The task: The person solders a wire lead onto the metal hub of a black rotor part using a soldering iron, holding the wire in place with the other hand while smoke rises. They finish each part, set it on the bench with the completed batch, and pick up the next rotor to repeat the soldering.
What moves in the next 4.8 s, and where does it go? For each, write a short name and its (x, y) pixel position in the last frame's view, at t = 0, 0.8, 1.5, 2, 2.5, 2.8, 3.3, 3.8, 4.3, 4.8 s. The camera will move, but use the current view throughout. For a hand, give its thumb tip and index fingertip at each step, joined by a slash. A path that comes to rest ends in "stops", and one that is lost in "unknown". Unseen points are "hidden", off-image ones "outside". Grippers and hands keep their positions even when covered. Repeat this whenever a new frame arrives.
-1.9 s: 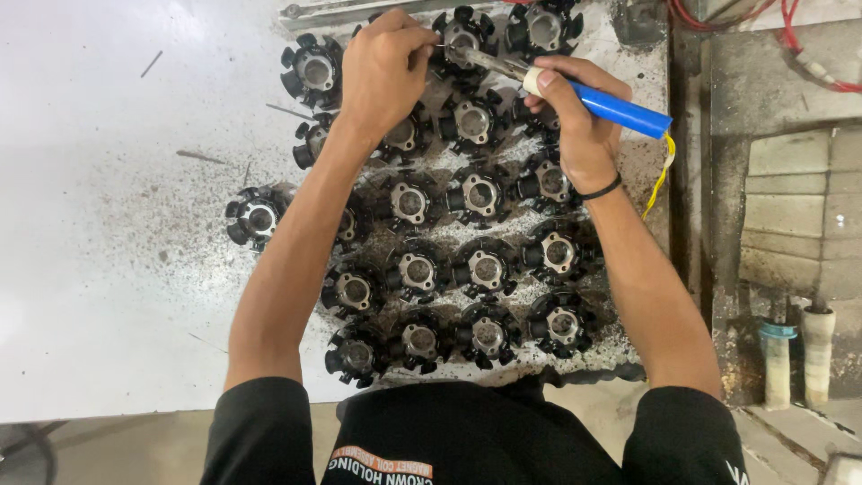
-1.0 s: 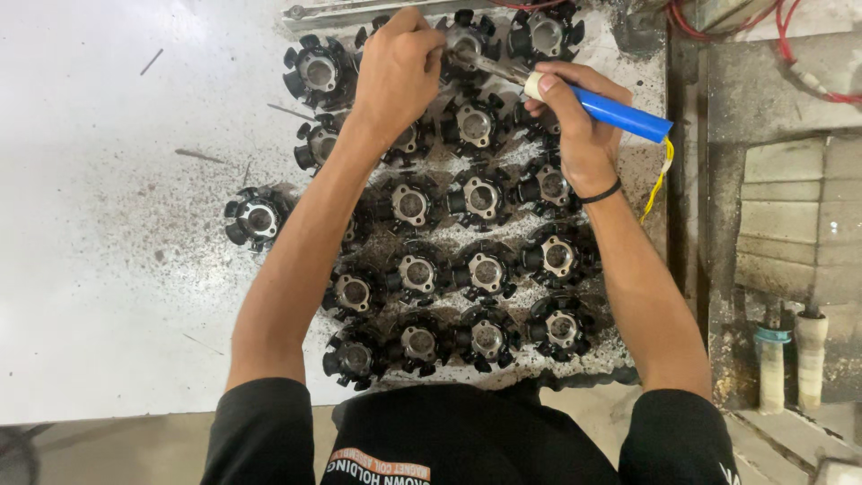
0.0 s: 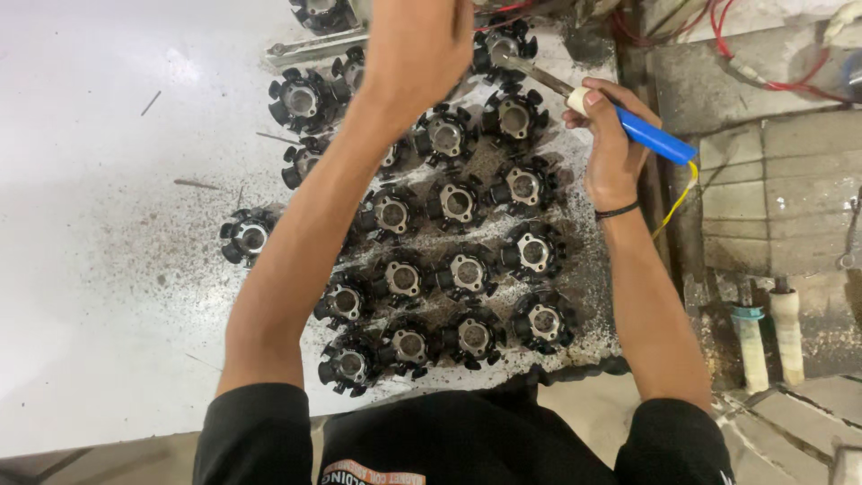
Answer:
blue-handled soldering iron: (597, 109) (593, 104) (592, 97) (596, 95) (595, 97) (594, 97) (613, 182) (609, 177) stops
left hand: (468, 17)/(458, 10) (476, 49)/(488, 41) (473, 60)/(482, 31) (472, 57)/(485, 33) (476, 49)/(483, 37) (477, 46)/(481, 31) (466, 122)/(483, 111) (465, 139)/(487, 123) (470, 123)/(489, 119) (474, 127)/(490, 117)
right hand: (596, 91)/(588, 79) (581, 90)/(577, 74) (584, 80)/(575, 67) (588, 78)/(578, 64) (585, 76)/(575, 63) (588, 78)/(579, 61) (602, 170)/(597, 156) (599, 165)/(592, 152) stops

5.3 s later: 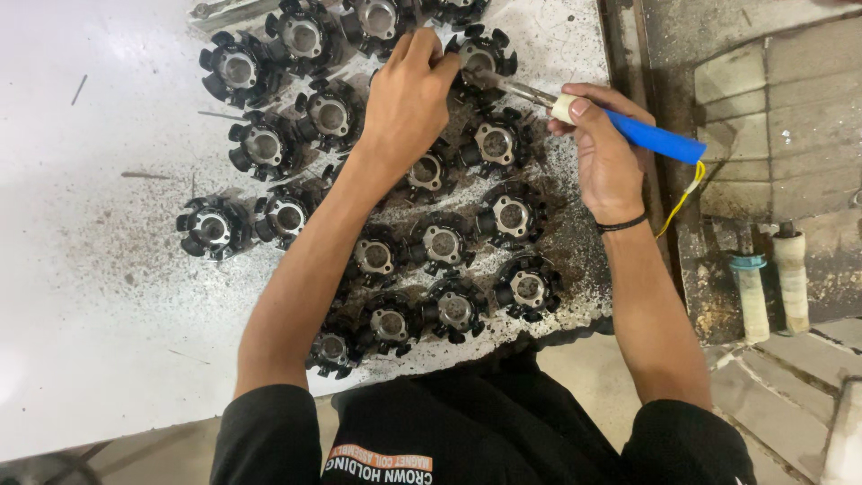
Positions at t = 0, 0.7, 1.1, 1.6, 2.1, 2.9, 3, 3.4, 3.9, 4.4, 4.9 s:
blue-handled soldering iron: (590, 117) (595, 117) (609, 199) (608, 204) (607, 191) (606, 193) (609, 192) (610, 192) (608, 194) (656, 233) (572, 308)
thin piece of solder wire: hidden hidden (473, 142) hidden hidden hidden hidden hidden hidden hidden (493, 310)
left hand: (434, 83)/(449, 67) (434, 73)/(449, 59) (454, 153)/(465, 143) (462, 175)/(468, 163) (461, 174)/(469, 156) (455, 169)/(468, 153) (456, 168)/(468, 152) (452, 167)/(470, 142) (460, 158)/(473, 147) (448, 192)/(453, 180) (482, 310)/(485, 291)
right hand: (582, 103)/(573, 90) (595, 103)/(585, 88) (603, 192)/(596, 176) (597, 196)/(589, 179) (601, 184)/(592, 170) (602, 185)/(593, 170) (603, 185)/(594, 170) (602, 184)/(593, 169) (602, 184)/(595, 171) (663, 227)/(652, 200) (506, 328)/(543, 314)

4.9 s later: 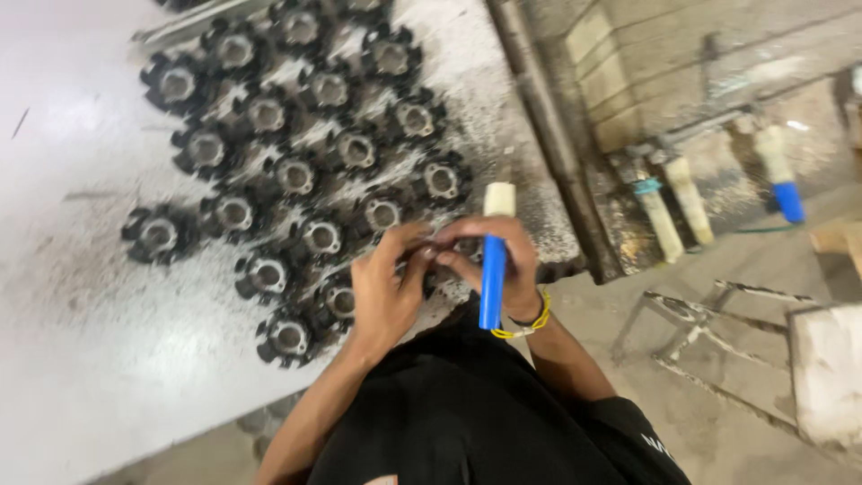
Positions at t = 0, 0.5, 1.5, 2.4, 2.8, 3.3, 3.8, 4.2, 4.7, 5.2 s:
blue-handled soldering iron: (497, 222) (466, 253) (562, 204) (541, 226) stops
thin piece of solder wire: (431, 242) (412, 274) (421, 183) (433, 182) (433, 186) hidden hidden hidden hidden hidden
left hand: (423, 249)/(422, 229) (403, 282)/(403, 272) (408, 187)/(409, 182) (419, 191)/(421, 182) (418, 197)/(421, 185) (419, 196)/(420, 187) (424, 190)/(422, 188) (419, 193)/(424, 183) (423, 185)/(423, 184) (418, 192)/(417, 176)
right hand: (446, 258)/(471, 228) (422, 269)/(438, 256) (599, 217)/(552, 179) (548, 233)/(530, 208) stops

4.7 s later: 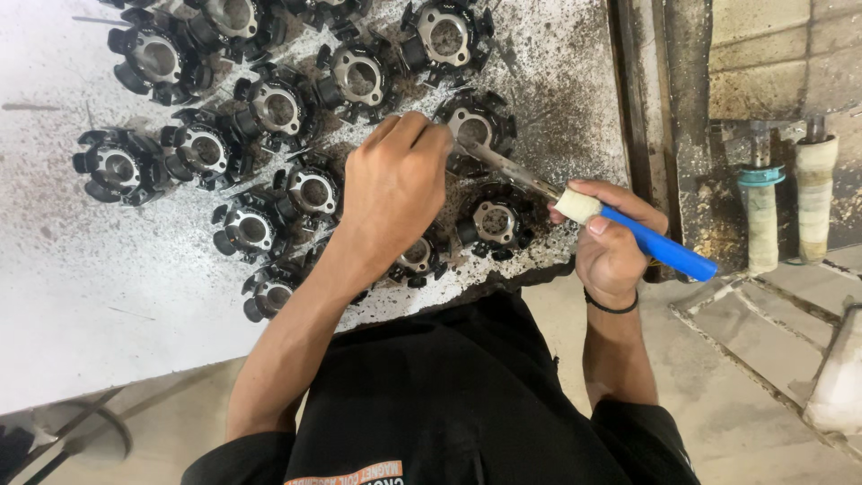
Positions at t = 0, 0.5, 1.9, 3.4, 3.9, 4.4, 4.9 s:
blue-handled soldering iron: (590, 213) (588, 211) (808, 344) (581, 225) (586, 213) (622, 207) (600, 310)
thin piece of solder wire: hidden hidden hidden (444, 139) (444, 138) (457, 187) (470, 233)
left hand: (440, 143)/(441, 142) (433, 155)/(433, 134) (775, 95)/(823, 87) (418, 161)/(436, 137) (425, 157)/(437, 137) (419, 165)/(428, 144) (445, 254)/(462, 229)
right hand: (596, 224)/(578, 184) (595, 223)/(580, 183) (813, 381)/(841, 339) (587, 236)/(572, 195) (598, 222)/(577, 185) (642, 221)/(611, 188) (619, 327)/(597, 286)

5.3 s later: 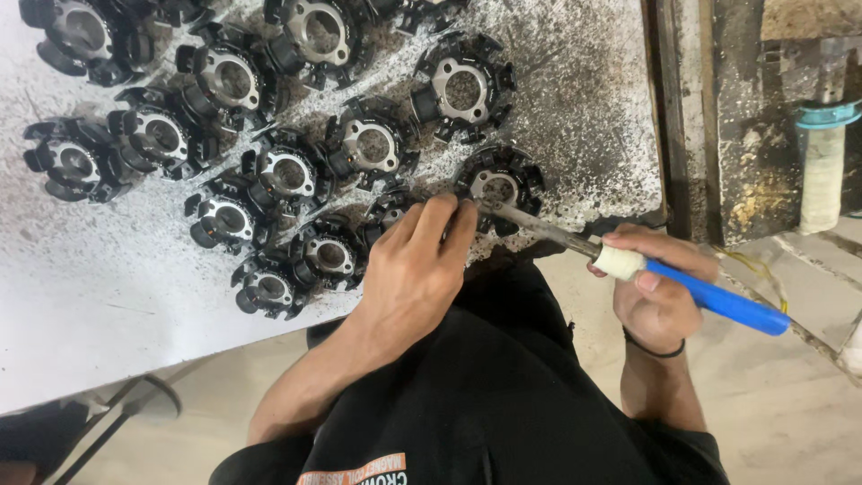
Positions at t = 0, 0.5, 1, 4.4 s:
left hand: (450, 250)/(465, 201) (449, 247)/(463, 202) (450, 237)/(459, 204) (148, 309)/(132, 299)
right hand: (650, 288)/(613, 244) (646, 290)/(618, 245) (653, 285)/(622, 241) outside

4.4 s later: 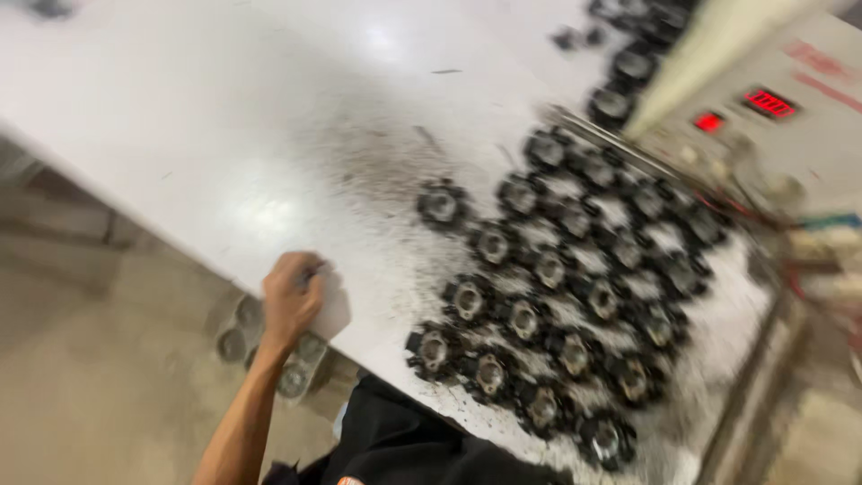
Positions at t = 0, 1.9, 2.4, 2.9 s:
right hand: (782, 271)/(805, 252) outside outside outside

